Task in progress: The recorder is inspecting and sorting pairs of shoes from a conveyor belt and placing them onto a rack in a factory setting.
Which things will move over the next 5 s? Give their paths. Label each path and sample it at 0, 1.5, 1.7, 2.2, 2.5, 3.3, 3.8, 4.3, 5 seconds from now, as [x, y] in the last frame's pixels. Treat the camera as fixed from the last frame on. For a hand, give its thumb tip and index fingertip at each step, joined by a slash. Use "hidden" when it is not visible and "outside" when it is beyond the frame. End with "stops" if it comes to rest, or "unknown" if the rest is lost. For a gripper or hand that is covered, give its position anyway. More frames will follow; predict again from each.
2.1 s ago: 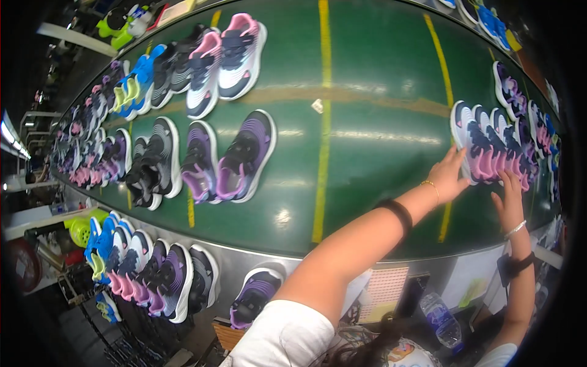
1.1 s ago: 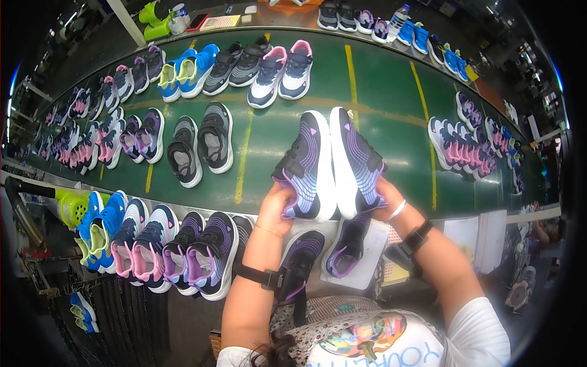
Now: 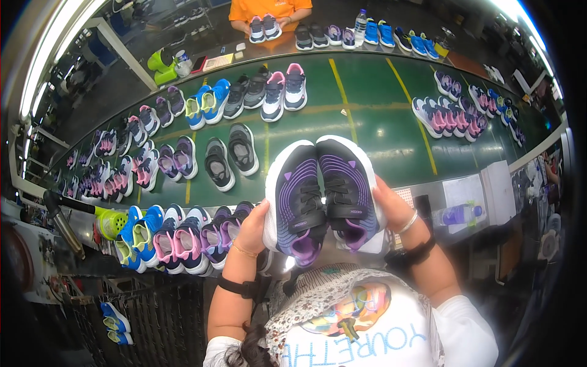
purple and black sneaker: [295, 200] [282, 204] [279, 206] [270, 205] [264, 210] [299, 203] [344, 153] [376, 146] [376, 146]
purple and black sneaker: [349, 193] [327, 201] [318, 202] [314, 205] [305, 213] [322, 174] [366, 143] [404, 157] [404, 157]
purple and black sneaker: [304, 246] [304, 246] [304, 246] [304, 246] [304, 246] [304, 246] [304, 246] [281, 227] [270, 218]
purple and black sneaker: [322, 235] [322, 235] [322, 235] [322, 235] [322, 235] [322, 235] [322, 235] [320, 210] [304, 228]
left hand: [265, 201]/[287, 193] [271, 194]/[289, 186] [266, 193]/[285, 185] [258, 195]/[281, 186] [246, 196]/[277, 186] [250, 211]/[257, 202] [278, 249]/[273, 227] [273, 243]/[275, 228] [263, 235]/[268, 220]
right hand: [372, 187]/[357, 171] [347, 185]/[323, 186] [346, 183]/[320, 183] [331, 190]/[316, 189] [326, 194]/[311, 193] [374, 197]/[343, 174] [375, 167]/[377, 146] [326, 228]/[339, 212] [317, 235]/[314, 217]

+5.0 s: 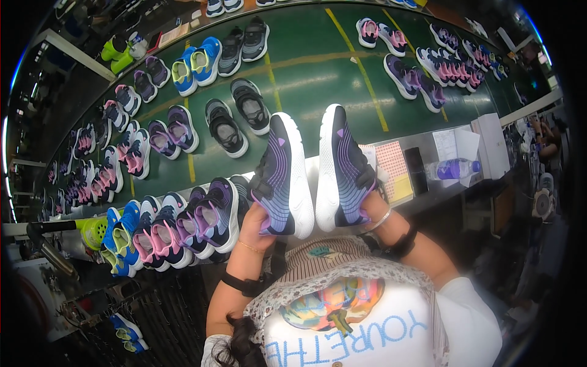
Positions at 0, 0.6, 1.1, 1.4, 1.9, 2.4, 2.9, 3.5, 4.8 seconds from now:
purple and black sneaker: [284, 176] [276, 169] [277, 194] [277, 192] [271, 236] stops
purple and black sneaker: [344, 168] [344, 163] [349, 194] [348, 193] [339, 191] [314, 237] [300, 226] [114, 308] [104, 301]
left hand: [275, 203]/[279, 183] [248, 205]/[257, 168] [237, 197]/[273, 181] [243, 199]/[262, 179] [267, 214]/[266, 196] [305, 186]/[279, 138] [303, 199]/[279, 133] [106, 302]/[100, 287] [97, 295]/[100, 290]
right hand: [344, 194]/[336, 172] [373, 193]/[347, 163] [380, 179]/[335, 169] [374, 181]/[344, 156] [360, 174]/[335, 167] [347, 207]/[316, 184] [335, 224]/[309, 182] [205, 285]/[184, 218] [148, 295]/[146, 253]

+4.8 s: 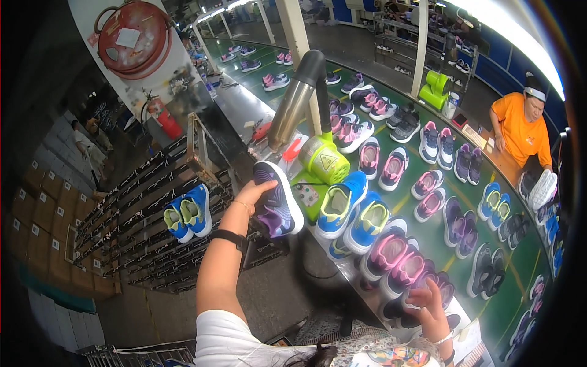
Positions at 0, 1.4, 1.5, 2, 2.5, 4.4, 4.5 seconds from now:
purple and black sneaker: [433, 341] [433, 341] [433, 341] [433, 341] [433, 341] [493, 328] [497, 327]
purple and black sneaker: [278, 199] [432, 347] [432, 348] [429, 338] [433, 333] [493, 337] [498, 337]
left hand: [277, 183]/[276, 182] [476, 337]/[479, 303] [472, 338]/[477, 310] [468, 330]/[468, 309] [481, 317]/[475, 299] [460, 319]/[466, 309] [459, 317]/[465, 308]
right hand: [423, 309]/[429, 278] [503, 298]/[477, 323] [502, 300]/[477, 324] [489, 293]/[469, 315] [496, 312]/[478, 297] [485, 349]/[493, 342] [491, 347]/[498, 341]

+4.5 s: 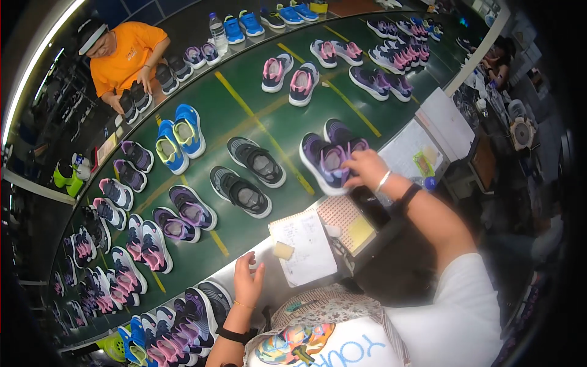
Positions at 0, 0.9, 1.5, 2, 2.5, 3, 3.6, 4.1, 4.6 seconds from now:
purple and black sneaker: [324, 164] [352, 100] stops
purple and black sneaker: [347, 144] [374, 94] stops
pair of white, navy and pink sneakers: [291, 78] [289, 73] [289, 115] [323, 120] stops
black and grey sneaker: [240, 191] [238, 189] [239, 188] [236, 189] [200, 242] [179, 325] [179, 331] [167, 349] [163, 334]
black and grey sneaker: [257, 161] [257, 161] [257, 161] [258, 157] [235, 218] [227, 291] [214, 317] [210, 334] [221, 312]
left hand: [263, 266]/[253, 254] [256, 212]/[232, 206] [255, 211]/[233, 203] [244, 211]/[236, 201] [214, 270]/[213, 253] [164, 324]/[196, 298] [168, 319]/[188, 312] [164, 341]/[170, 321] [161, 315]/[173, 308]
right hand: [348, 185]/[346, 168] [271, 86]/[274, 74] [299, 140]/[308, 131] [280, 164]/[275, 144] [262, 232]/[250, 214] [258, 270]/[229, 278] [242, 298]/[220, 303] [234, 328]/[226, 298] [236, 293]/[220, 291]

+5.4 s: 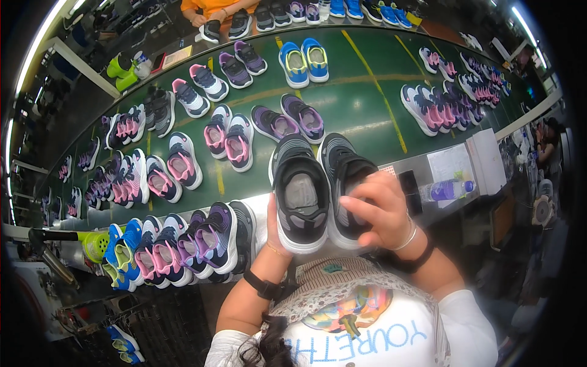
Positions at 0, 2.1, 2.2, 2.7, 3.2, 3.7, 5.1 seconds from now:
black and grey sneaker: [299, 193] [376, 95] stops
black and grey sneaker: [348, 188] [398, 103] stops
purple and black sneaker: [273, 123] [268, 202] [268, 204] [253, 212] [246, 209] [244, 205] [333, 95]
purple and black sneaker: [303, 117] [321, 200] [320, 201] [310, 207] [306, 203] [300, 200] [350, 98]
left hand: [273, 190]/[303, 176] [238, 207]/[266, 201] [239, 209]/[266, 204] [223, 224]/[234, 200] [223, 223]/[226, 197] [227, 209]/[246, 200] [216, 164]/[212, 162]
right hand: [352, 233]/[354, 191] [352, 189]/[316, 187] [351, 190]/[315, 189] [338, 203]/[316, 186] [320, 197]/[311, 181] [314, 192]/[287, 189] [326, 119]/[330, 97]

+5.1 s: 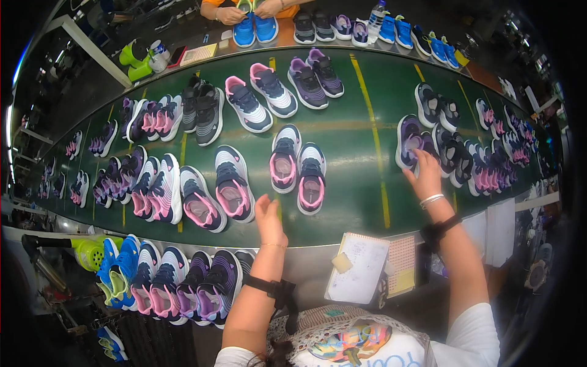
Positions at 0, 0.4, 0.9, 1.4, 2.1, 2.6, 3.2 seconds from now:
purple and black sneaker: [427, 152] [427, 167] stops
white, navy and pink sneaker: [285, 159] [284, 159] [304, 221] [284, 296] [267, 306] [255, 316] [233, 321]
white, navy and pink sneaker: [311, 178] [311, 177] [352, 220] [358, 314] [318, 321] [299, 352] [287, 343]
left hand: [275, 201]/[267, 194] [277, 174]/[267, 158] [287, 242]/[296, 220] [233, 296]/[275, 268] [233, 287]/[274, 289] [221, 309]/[272, 285] [209, 317]/[240, 282]
right hand: [406, 173]/[416, 151] [321, 193]/[329, 175] [355, 232]/[347, 219] [396, 294]/[354, 266] [359, 278]/[312, 278] [356, 312]/[296, 291] [329, 315]/[300, 280]

